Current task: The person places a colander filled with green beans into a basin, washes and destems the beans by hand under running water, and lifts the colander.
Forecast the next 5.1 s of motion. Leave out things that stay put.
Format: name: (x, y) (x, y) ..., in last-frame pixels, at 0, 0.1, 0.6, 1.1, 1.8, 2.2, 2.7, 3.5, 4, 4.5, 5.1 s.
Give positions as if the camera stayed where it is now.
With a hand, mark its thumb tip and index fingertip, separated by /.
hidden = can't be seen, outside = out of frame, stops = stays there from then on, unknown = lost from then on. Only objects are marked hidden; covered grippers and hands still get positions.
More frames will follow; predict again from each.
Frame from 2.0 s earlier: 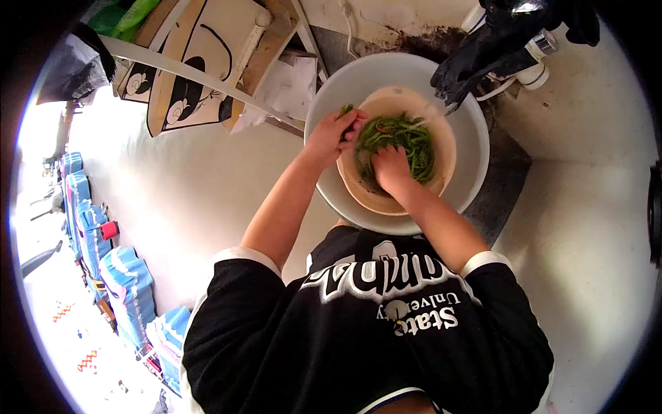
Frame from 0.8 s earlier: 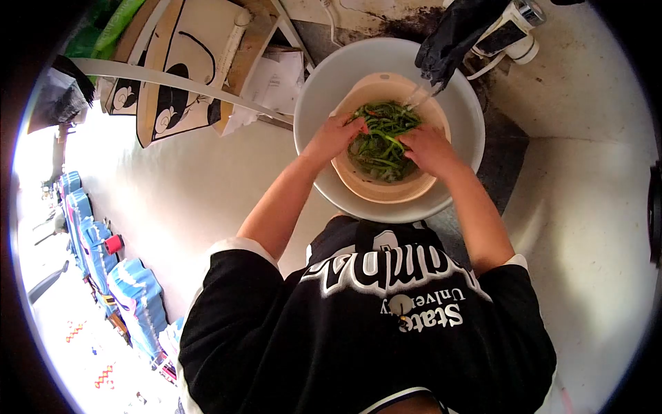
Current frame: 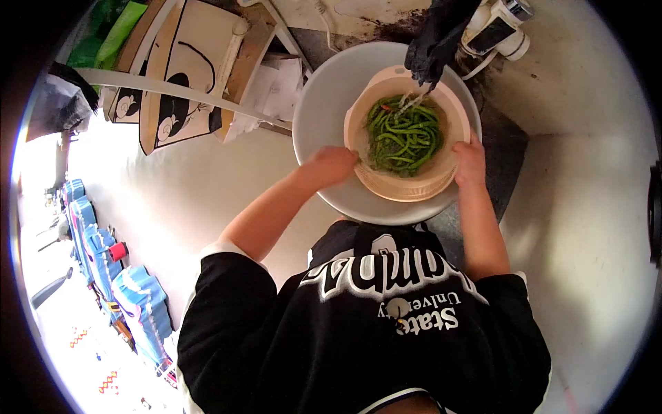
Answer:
peach plastic colander bowl: (407, 135) (415, 132) (430, 124) (439, 122) (450, 127) (441, 125) (386, 133) stops
pile of green beans: (403, 136) (403, 136) (403, 136) (403, 136) (403, 136) (403, 136) (403, 136) (369, 141) stops
handful of green bean stems: (352, 137) (351, 139) hidden hidden hidden hidden (332, 108) (354, 102) (371, 99) (347, 94) (361, 92)
left hand: (351, 165)/(350, 161) (352, 147)/(350, 142) (386, 105)/(384, 100) (406, 114)/(401, 97) (429, 123)/(424, 102) (419, 124)/(415, 106) (337, 112)/(344, 114) (368, 127)/(361, 121) (383, 101)/(385, 107) (352, 94)/(356, 107) (364, 100)/(367, 104)
right hand: (452, 144)/(455, 122) (460, 145)/(464, 121) (476, 155)/(488, 123) (478, 161)/(496, 116) (478, 169)/(487, 121) (477, 162)/(488, 115) (430, 137)/(436, 117) (381, 136)/(382, 128) (402, 107)/(392, 118) (382, 125)/(380, 112) (384, 117)/(386, 104)

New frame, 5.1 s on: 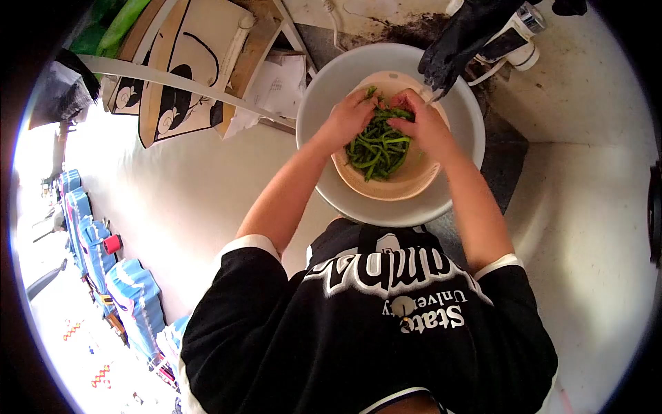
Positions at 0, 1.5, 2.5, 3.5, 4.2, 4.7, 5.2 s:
pile of green beans: (379, 144) (373, 146) (376, 134) (363, 143) (379, 138) (384, 143) (376, 142)
handful of green bean stems: (370, 93) (371, 108) (329, 107) (331, 95) (328, 98) (323, 94) (318, 90)
left hand: (373, 101)/(376, 105) (367, 110)/(367, 99) (339, 109)/(343, 120) (336, 99)/(339, 116) (339, 102)/(341, 112) (368, 120)/(368, 110) (332, 90)/(340, 101)
right hand: (392, 120)/(395, 106) (380, 122)/(383, 120) (366, 149)/(364, 147) (358, 120)/(352, 123) (405, 104)/(401, 105) (386, 121)/(384, 114) (370, 122)/(364, 118)

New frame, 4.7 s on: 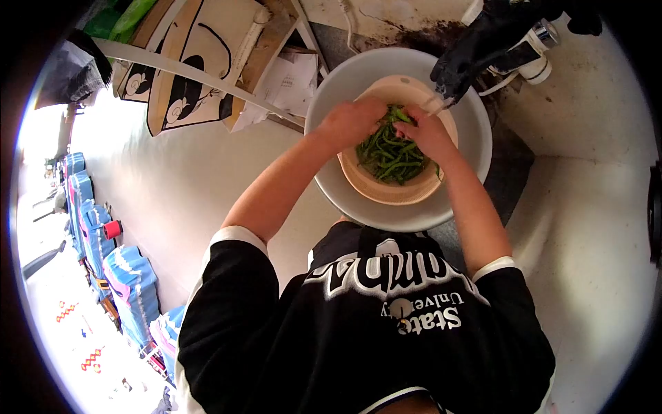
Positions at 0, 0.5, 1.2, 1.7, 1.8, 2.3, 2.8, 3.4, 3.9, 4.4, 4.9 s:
handful of green bean stems: (335, 94) (330, 90) (357, 106) (375, 118) (343, 98) (337, 115) (339, 117) (356, 129) (359, 120) (363, 111) (367, 102)
left hand: (378, 124)/(378, 114) (344, 92)/(351, 102) (377, 127)/(371, 117) (385, 120)/(390, 122) (361, 106)/(365, 109) (348, 120)/(351, 125) (350, 120)/(349, 130) (364, 132)/(357, 142) (382, 122)/(373, 122) (395, 127)/(386, 116) (377, 108)/(379, 111)
right hand: (395, 125)/(393, 118) (379, 126)/(373, 121) (394, 128)/(394, 114) (400, 128)/(394, 127) (389, 139)/(388, 134) (390, 153)/(380, 146) (394, 160)/(379, 155) (392, 138)/(388, 127) (396, 137)/(396, 132) (390, 142)/(391, 128) (405, 131)/(400, 118)

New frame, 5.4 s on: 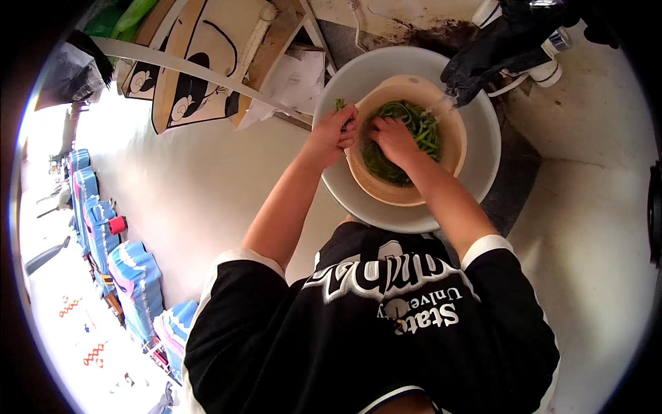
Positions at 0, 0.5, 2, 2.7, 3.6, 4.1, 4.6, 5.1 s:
handful of green bean stems: (340, 105) hidden (390, 153) (348, 123) (371, 125) (358, 119) stops
left hand: (352, 108)/(352, 116) (388, 134)/(381, 130) (400, 159)/(399, 161) (360, 127)/(357, 137) (386, 134)/(386, 132) (378, 124)/(378, 126) (388, 159)/(392, 147) (364, 125)/(366, 134)
right hand: (382, 139)/(373, 133) (402, 127)/(401, 127) (439, 132)/(432, 133) (376, 160)/(387, 152) (410, 123)/(406, 128) (409, 128)/(408, 131) (400, 141)/(408, 149) (379, 165)/(378, 163)

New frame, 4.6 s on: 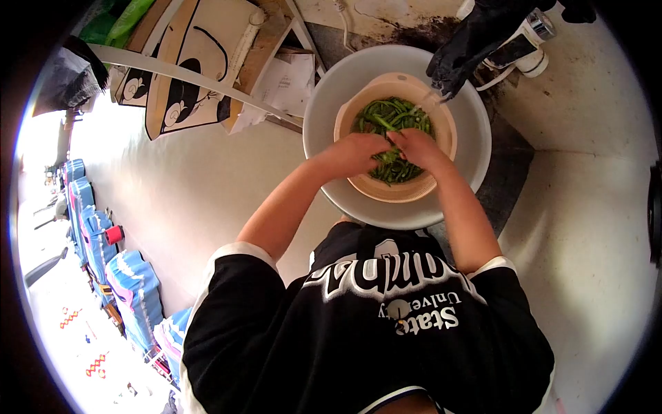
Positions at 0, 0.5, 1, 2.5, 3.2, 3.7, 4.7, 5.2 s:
handful of green bean stems: (345, 118) (342, 117) (371, 126) (355, 134) (352, 124) (334, 127) (369, 143) (384, 178)
left hand: (378, 156)/(382, 144) (354, 124)/(355, 132) (384, 132)/(376, 138) (366, 135)/(363, 137) (367, 125)/(366, 137) (356, 126)/(360, 134) (381, 148)/(378, 149) (375, 178)/(385, 169)
right hand: (390, 138)/(399, 146) (370, 163)/(370, 162) (388, 130)/(387, 125) (373, 146)/(374, 148) (378, 145)/(375, 138) (373, 148)/(370, 147) (386, 138)/(389, 139) (388, 168)/(396, 171)

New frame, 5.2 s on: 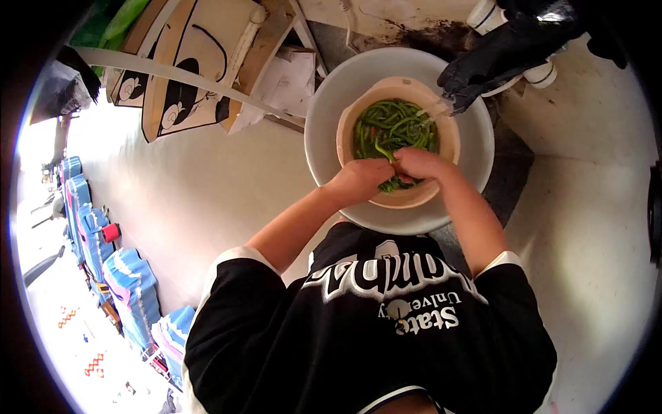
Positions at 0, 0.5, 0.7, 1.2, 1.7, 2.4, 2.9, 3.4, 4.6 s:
handful of green bean stems: (387, 185) (385, 194) (384, 198) (328, 128) (318, 133) (362, 136) (379, 120) (365, 114) (350, 121)
left hand: (378, 185)/(388, 176) (373, 173)/(376, 162) (377, 190)/(383, 183) (344, 124)/(350, 138) (333, 128)/(341, 140) (378, 138)/(376, 152) (395, 129)/(385, 133) (377, 121)/(373, 122) (363, 126)/(362, 133)
right hand: (390, 174)/(399, 177) (384, 144)/(389, 155) (386, 172)/(395, 179) (389, 141)/(387, 132) (365, 123)/(364, 119) (408, 134)/(400, 126) (400, 139)/(396, 146) (415, 126)/(408, 122) (388, 145)/(386, 138)

